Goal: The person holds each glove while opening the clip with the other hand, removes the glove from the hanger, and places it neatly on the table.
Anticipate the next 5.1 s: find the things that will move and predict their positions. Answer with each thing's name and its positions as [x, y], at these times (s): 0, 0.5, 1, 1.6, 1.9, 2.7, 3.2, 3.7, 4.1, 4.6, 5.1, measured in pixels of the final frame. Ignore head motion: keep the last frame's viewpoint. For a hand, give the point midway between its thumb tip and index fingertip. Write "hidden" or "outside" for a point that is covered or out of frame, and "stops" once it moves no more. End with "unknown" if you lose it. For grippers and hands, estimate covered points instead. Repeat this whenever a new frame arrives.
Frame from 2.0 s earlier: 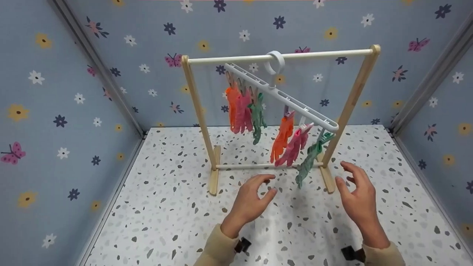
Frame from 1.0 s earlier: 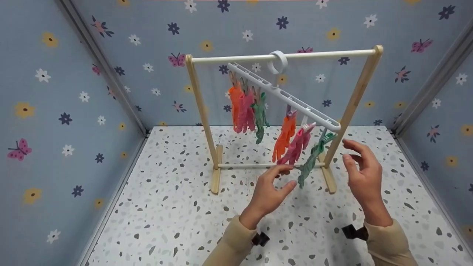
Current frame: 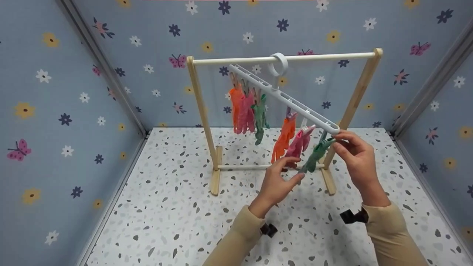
green glove: [314, 157] [308, 157] [305, 161] [301, 166] [300, 168] [298, 171] [296, 172] stops
left hand: [297, 164] [300, 161] [293, 161] [290, 160] [289, 161] [285, 161] [283, 160] stops
right hand: [329, 137] [322, 139] [317, 142] [313, 145] [311, 146] [306, 148] [303, 150] [300, 150] [301, 148] [299, 144] [304, 141]

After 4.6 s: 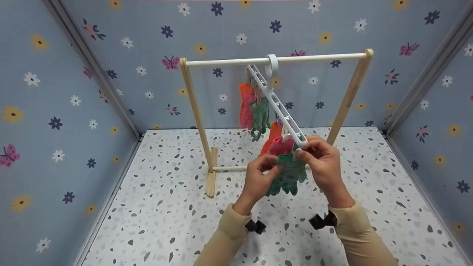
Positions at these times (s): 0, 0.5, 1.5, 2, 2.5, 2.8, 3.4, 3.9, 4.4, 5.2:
green glove: [289, 174] [289, 175] [284, 180] [281, 184] [274, 189] [270, 189] [254, 192] [240, 192] [234, 199] [221, 204]
left hand: [276, 159] [276, 159] [271, 165] [268, 168] [263, 173] [258, 173] [242, 175] [228, 176] [220, 184] [205, 187]

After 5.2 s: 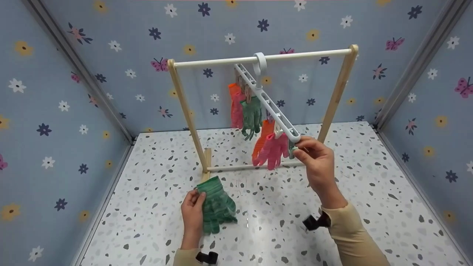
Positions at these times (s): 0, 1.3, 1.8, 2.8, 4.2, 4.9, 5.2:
green glove: [216, 204] [208, 210] stops
left hand: [199, 188] [189, 194] [188, 196] [185, 198] [178, 198] stops

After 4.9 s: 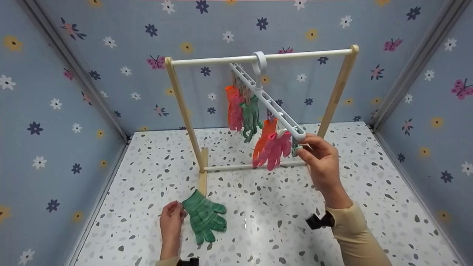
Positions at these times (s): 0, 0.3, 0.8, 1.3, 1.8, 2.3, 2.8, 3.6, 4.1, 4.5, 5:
left hand: [174, 199] [175, 198] [175, 197] [175, 196] [179, 196] [187, 193] [195, 187] [204, 178] [208, 174] [214, 174] [221, 168]
right hand: [293, 143] [294, 142] [293, 142] [293, 143] [292, 142] [291, 142] [292, 142] [287, 138] [287, 135] [289, 132] [290, 130]

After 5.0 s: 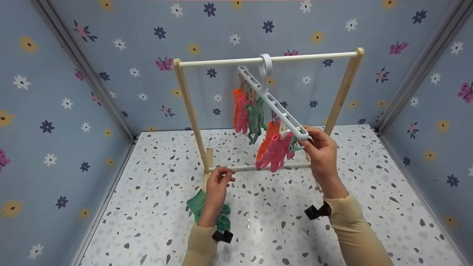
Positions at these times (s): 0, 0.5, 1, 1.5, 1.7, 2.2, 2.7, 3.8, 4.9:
left hand: [226, 168] [232, 166] [240, 162] [246, 157] [248, 154] [254, 150] [257, 148] [260, 150] [261, 147]
right hand: [295, 131] [289, 131] [284, 131] [282, 132] [280, 132] [277, 132] [276, 133] [268, 126] [272, 126]

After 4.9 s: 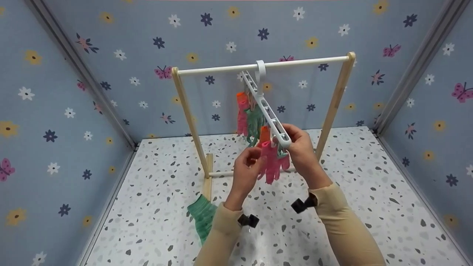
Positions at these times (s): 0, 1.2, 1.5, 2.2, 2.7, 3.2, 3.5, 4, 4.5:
pink glove: [272, 162] [270, 164] [267, 165] [266, 167] [267, 168] [269, 170] [270, 171] [266, 173] [261, 175]
left hand: [259, 151] [257, 149] [253, 150] [252, 150] [252, 151] [254, 153] [254, 154] [252, 159] [247, 161]

